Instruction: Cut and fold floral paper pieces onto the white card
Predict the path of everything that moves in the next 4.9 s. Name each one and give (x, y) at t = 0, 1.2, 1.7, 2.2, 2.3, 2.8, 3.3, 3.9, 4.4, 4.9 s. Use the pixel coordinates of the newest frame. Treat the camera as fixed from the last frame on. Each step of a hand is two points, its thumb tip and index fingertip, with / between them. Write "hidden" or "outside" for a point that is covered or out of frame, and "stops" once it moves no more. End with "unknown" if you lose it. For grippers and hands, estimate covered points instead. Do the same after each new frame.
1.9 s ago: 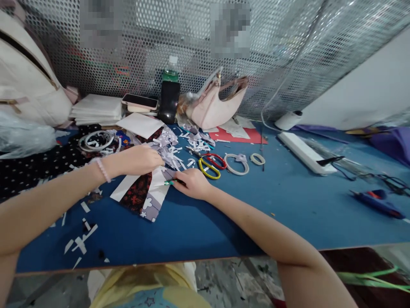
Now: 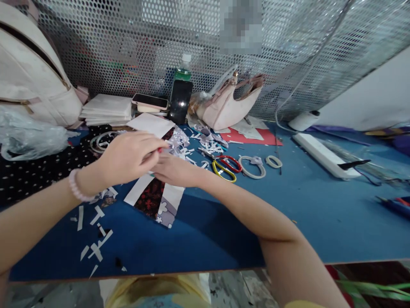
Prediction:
teal craft knife: hidden (186, 180) (185, 182) (183, 187) (181, 187) (181, 189) (182, 191) (186, 193) (189, 195) (190, 195)
left hand: (160, 153)/(166, 150) (150, 200)/(160, 183) stops
right hand: (159, 173)/(147, 171) (192, 175)/(188, 179) (189, 178)/(187, 182) (183, 184)/(187, 185) (182, 184)/(187, 186) (182, 187)/(187, 189) (183, 188)/(187, 189) (187, 188)/(191, 191) (189, 188)/(193, 193) (190, 189)/(194, 194)

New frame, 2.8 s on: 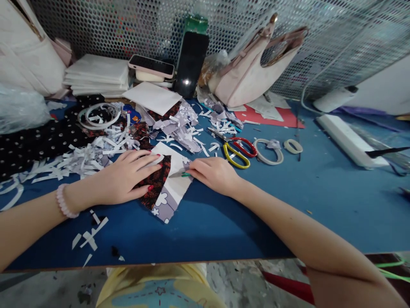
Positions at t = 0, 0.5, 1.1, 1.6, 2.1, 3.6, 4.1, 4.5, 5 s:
teal craft knife: (184, 174) (186, 176) (190, 178) (193, 180) (194, 180) (194, 180) (190, 183) (186, 183) (194, 163)
right hand: (187, 171)/(191, 173) (188, 173)/(191, 174) (193, 172)/(195, 176) (194, 173)/(198, 178) (195, 174)/(199, 179) (195, 174)/(198, 180) (188, 188)/(180, 179) (193, 183)/(176, 185) (197, 163)/(183, 155)

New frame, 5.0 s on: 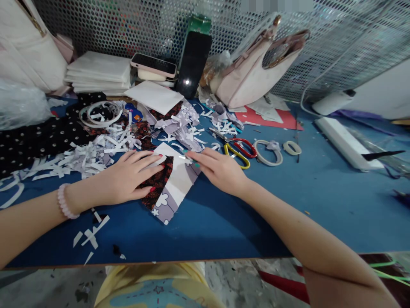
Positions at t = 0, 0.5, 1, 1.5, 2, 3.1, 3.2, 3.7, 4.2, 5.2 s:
teal craft knife: (195, 163) (197, 160) (186, 177) (185, 177) (185, 178) (194, 184) (194, 185) (191, 184) (189, 183) (194, 187)
right hand: (199, 162)/(184, 155) (198, 160)/(199, 160) (186, 178)/(191, 177) (186, 178)/(191, 177) (186, 178)/(191, 178) (195, 184)/(198, 184) (195, 184)/(198, 185) (191, 183)/(194, 184) (190, 184)/(193, 184) (194, 185)/(197, 187)

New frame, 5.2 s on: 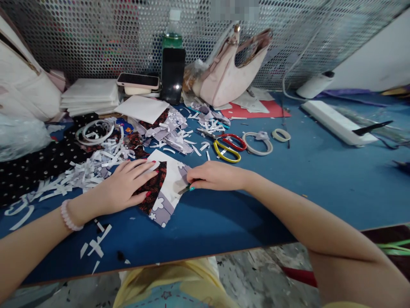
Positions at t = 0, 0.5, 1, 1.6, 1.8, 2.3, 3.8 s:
teal craft knife: (189, 187) (182, 184) (182, 182) (191, 153) (193, 152) (179, 178) (177, 183)
right hand: (188, 185)/(192, 187) (181, 186)/(184, 182) (186, 183)/(171, 188) (195, 155)/(187, 146) (196, 154)/(193, 152) (181, 179)/(182, 177) (179, 186)/(185, 184)

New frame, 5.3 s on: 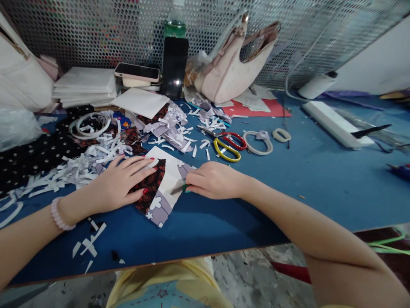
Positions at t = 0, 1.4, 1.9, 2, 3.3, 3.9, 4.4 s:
teal craft knife: (183, 187) (186, 187) (184, 188) (183, 190) (189, 157) (180, 182) (178, 186)
right hand: (186, 189)/(191, 186) (185, 189)/(190, 188) (183, 190)/(181, 186) (184, 189)/(175, 186) (192, 158)/(184, 152) (182, 185)/(184, 181) (179, 189)/(185, 187)

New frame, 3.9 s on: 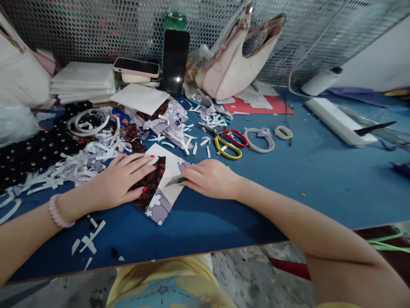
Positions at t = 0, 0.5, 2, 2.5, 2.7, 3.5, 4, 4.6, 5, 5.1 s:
teal craft knife: (180, 180) (178, 183) (185, 191) (186, 192) (186, 192) (191, 158) (192, 160) (181, 192) stops
right hand: (182, 182)/(184, 179) (179, 187)/(185, 185) (187, 193)/(191, 191) (189, 193)/(169, 198) (189, 195)/(170, 200) (196, 156)/(183, 145) (191, 164)/(190, 159) (182, 193)/(184, 192) stops

